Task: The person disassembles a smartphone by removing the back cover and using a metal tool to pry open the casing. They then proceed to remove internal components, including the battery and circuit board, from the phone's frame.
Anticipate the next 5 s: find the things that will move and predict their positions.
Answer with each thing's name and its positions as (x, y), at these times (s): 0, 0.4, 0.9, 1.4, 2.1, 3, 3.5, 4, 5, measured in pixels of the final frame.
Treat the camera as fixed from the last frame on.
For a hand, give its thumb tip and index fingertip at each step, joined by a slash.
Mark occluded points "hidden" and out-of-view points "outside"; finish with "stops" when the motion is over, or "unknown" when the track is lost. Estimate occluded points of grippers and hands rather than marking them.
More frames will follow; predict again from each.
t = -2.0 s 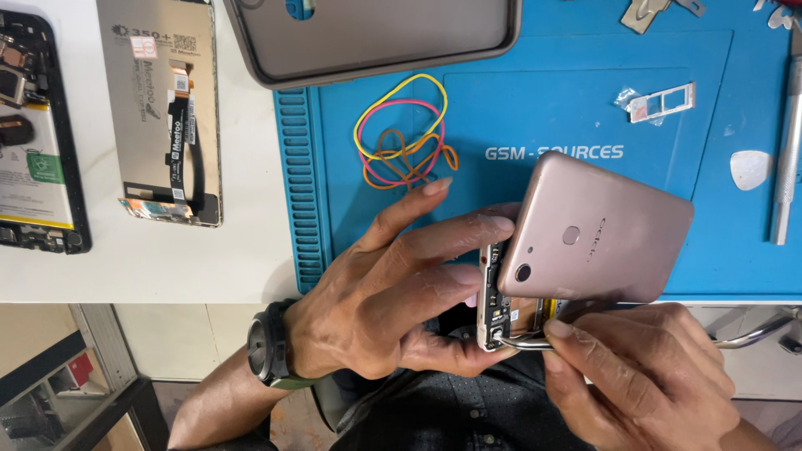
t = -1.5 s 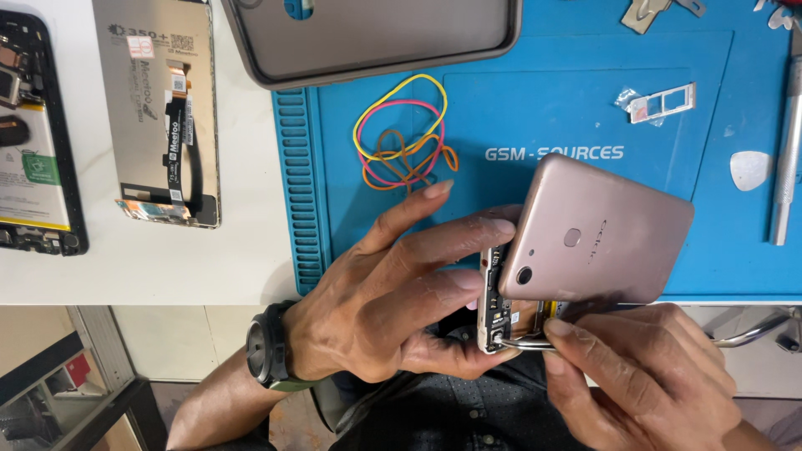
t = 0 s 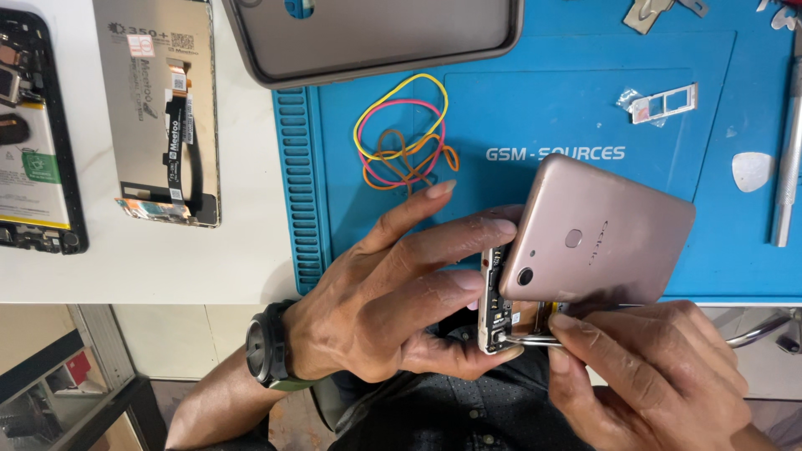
rose-gold phone back cover: (598, 232) (594, 231) (596, 231) (597, 231) (597, 231) (577, 247) (577, 247) (650, 322) (574, 295)
opened phone body with battery: (519, 316) (516, 315) (516, 315) (517, 315) (517, 314) hidden hidden (555, 225) (555, 225)
curved metal tweezers: (541, 341) (538, 342) (546, 341) (539, 343) (540, 346) (715, 266) (718, 248) outside hidden
left hand: (507, 363)/(476, 286) (502, 365)/(466, 291) (501, 365)/(468, 291) (503, 365)/(467, 291) (502, 366)/(465, 294) (521, 280)/(529, 134) (500, 293)/(523, 181) (547, 279)/(605, 259) (469, 346)/(521, 355)
right hand: (557, 349)/(563, 330) (555, 354)/(559, 331) (564, 357)/(571, 327) (554, 354)/(561, 332) (555, 359)/(561, 336) (710, 283)/(739, 259) (717, 272)/(739, 245) (785, 242)/outside unknown

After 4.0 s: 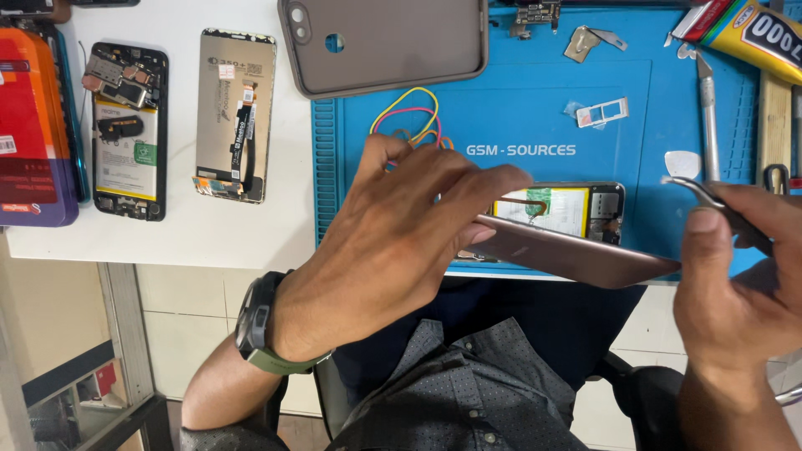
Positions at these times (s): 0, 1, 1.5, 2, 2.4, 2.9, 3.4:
rose-gold phone back cover: (570, 253) (538, 266) (529, 265) (528, 264) (531, 274) (526, 268) (534, 287)
curved metal tweezers: (724, 210) hidden hidden (507, 258) (506, 267) (501, 258) (501, 259)
left hand: (492, 218)/(522, 192) (450, 302)/(487, 300) (455, 298)/(491, 290) (457, 297)/(492, 288) (458, 311)/(491, 300) (462, 299)/(492, 290) (558, 200)/(564, 187)

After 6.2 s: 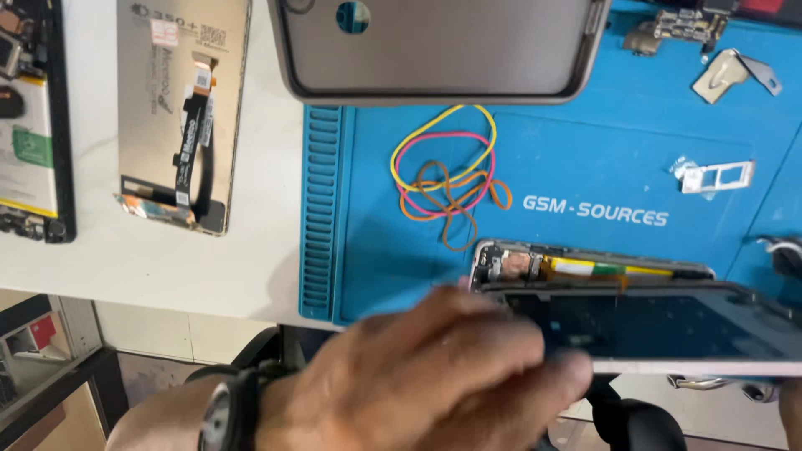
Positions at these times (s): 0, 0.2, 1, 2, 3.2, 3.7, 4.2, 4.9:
rose-gold phone back cover: (645, 328) (660, 303) (557, 299) (560, 293) (539, 293) (537, 295) (564, 307) (620, 275)
left hand: (564, 402)/(575, 367) (523, 295)/(551, 263) (447, 269)/(491, 270) (478, 345)/(424, 307) (457, 335)/(449, 300) (459, 333)/(450, 299) (468, 350)/(455, 309) (488, 360)/(465, 277)

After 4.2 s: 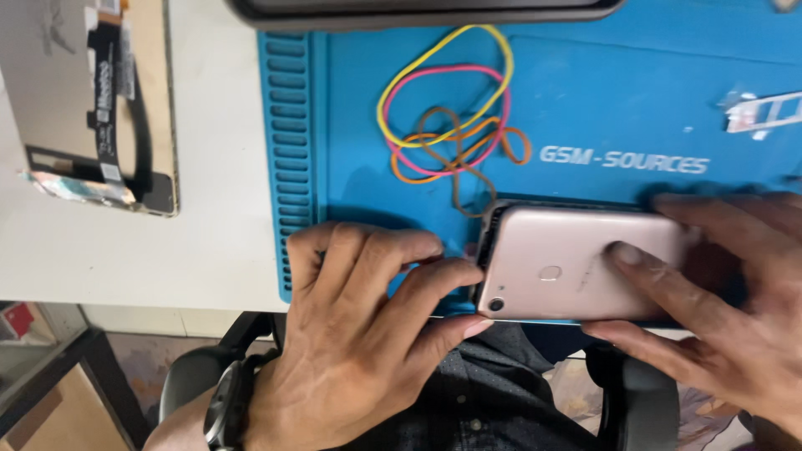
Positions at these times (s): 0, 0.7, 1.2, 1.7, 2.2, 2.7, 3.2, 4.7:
rose-gold phone back cover: (591, 266) (671, 253) (708, 222) outside outside outside outside outside
left hand: (489, 322)/(470, 277) (512, 331)/(486, 242) (541, 285)/(564, 302) (521, 294)/(570, 330) (569, 304)/(599, 311) (520, 274)/(571, 304) (593, 282)/(610, 283) unknown
right hand: (597, 334)/(621, 248) (752, 302)/(688, 201) (769, 269)/(723, 187) outside/(789, 242) (751, 378)/outside (735, 373)/outside (769, 390)/outside outside

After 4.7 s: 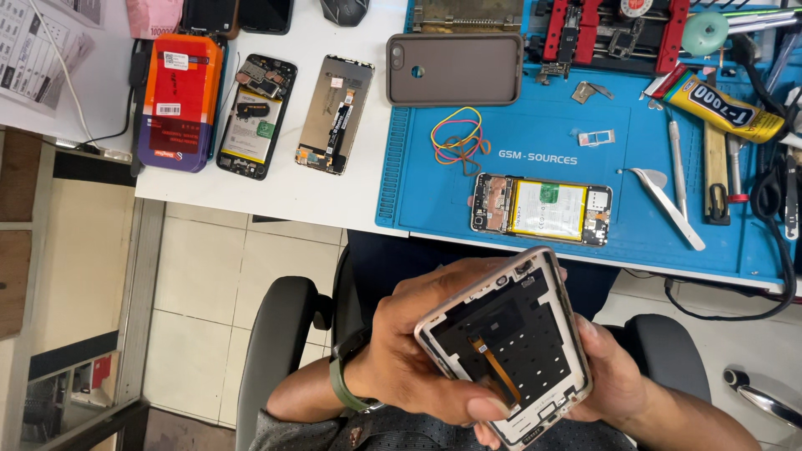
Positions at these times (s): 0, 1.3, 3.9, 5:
rose-gold phone back cover: (504, 347) (480, 315) (590, 201) (590, 201)
left hand: (498, 419)/(515, 275) (451, 384)/(485, 220) outside outside
right hand: (584, 330)/(510, 343) (541, 301)/(494, 327) unknown

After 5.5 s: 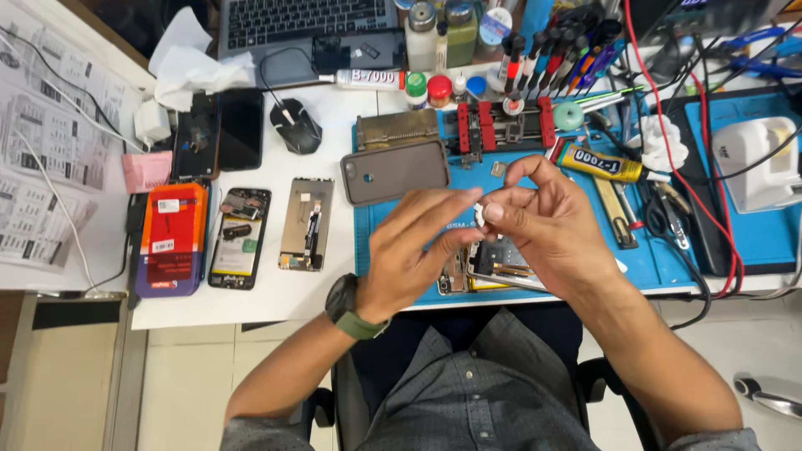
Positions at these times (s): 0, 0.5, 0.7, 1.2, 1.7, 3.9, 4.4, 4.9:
rose-gold phone back cover: (508, 261) (508, 261) (508, 261) (508, 261) (508, 261) (423, 306) (453, 345) (471, 398)
curved metal tweezers: (593, 241) (593, 241) (573, 223) (614, 222) (492, 301) hidden (558, 238) (536, 347)
small torn wad of tissue: (480, 214) hidden hidden hidden (463, 299) hidden (527, 235) (503, 344)
left hand: (474, 241)/(473, 200) (411, 310)/(411, 307) (403, 325)/(394, 327) (414, 309)/(425, 312) (447, 288)/(468, 315) (375, 311)/(391, 241) (382, 309)/(456, 279) (410, 366)/(480, 326)
right hand: (493, 221)/(510, 195) (486, 278)/(482, 261) (572, 230)/(577, 221) (606, 228)/(618, 229) (511, 315)/(506, 298) unknown

